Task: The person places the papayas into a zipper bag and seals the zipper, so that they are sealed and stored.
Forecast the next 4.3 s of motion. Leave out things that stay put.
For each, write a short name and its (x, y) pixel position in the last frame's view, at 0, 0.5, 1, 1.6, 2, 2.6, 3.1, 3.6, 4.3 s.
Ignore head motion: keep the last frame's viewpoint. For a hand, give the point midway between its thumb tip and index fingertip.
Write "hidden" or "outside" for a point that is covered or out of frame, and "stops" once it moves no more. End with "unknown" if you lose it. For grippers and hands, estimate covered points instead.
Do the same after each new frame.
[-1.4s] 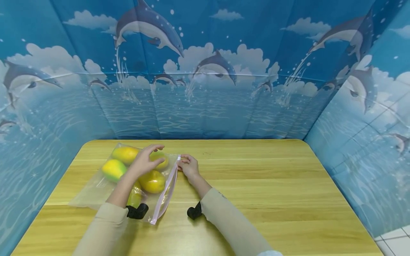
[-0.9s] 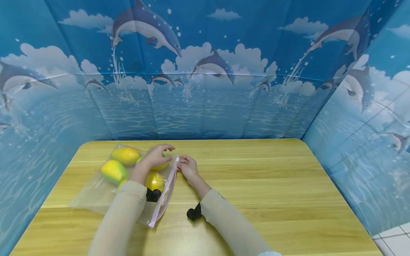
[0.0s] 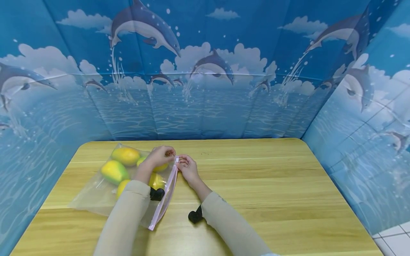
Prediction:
left hand: (181, 157) (181, 157) (179, 156) (178, 154) (180, 154) (180, 154) (179, 151) stops
right hand: (183, 160) (182, 159) (181, 161) (178, 172) (178, 174) (180, 173) (179, 179) (177, 186) (178, 193)

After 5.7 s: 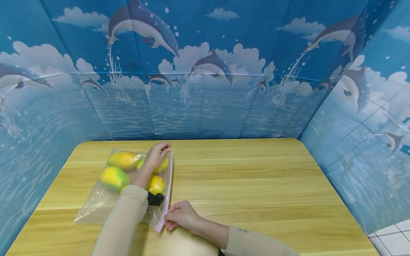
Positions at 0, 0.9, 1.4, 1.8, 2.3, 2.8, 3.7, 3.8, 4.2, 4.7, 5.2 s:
clear zipper bag of papayas: (131, 187) (131, 188) (131, 188) (132, 189) (132, 189) (131, 190) (131, 189) (131, 189) (133, 190) (153, 187) (179, 185)
left hand: (177, 149) (177, 150) (178, 150) (178, 150) (178, 149) (146, 145) (112, 172) (113, 173) (115, 173) (132, 173) (157, 175)
right hand: (170, 218) (169, 228) (171, 219) (177, 181) (178, 176) (177, 176) (177, 176) (177, 176) (179, 177) (196, 171) (221, 171)

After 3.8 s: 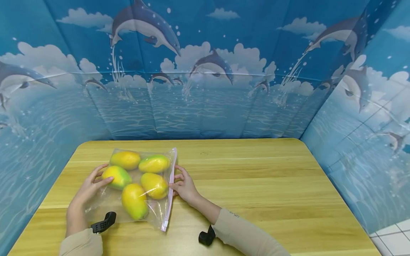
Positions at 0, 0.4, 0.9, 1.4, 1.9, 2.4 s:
clear zipper bag of papayas: (133, 187) (134, 187) (154, 185) (180, 184) (199, 187) (203, 187)
left hand: (115, 171) (116, 171) (133, 171) (158, 174) (178, 176) (183, 175)
right hand: (178, 175) (180, 176) (197, 170) (222, 170) (240, 174) (244, 175)

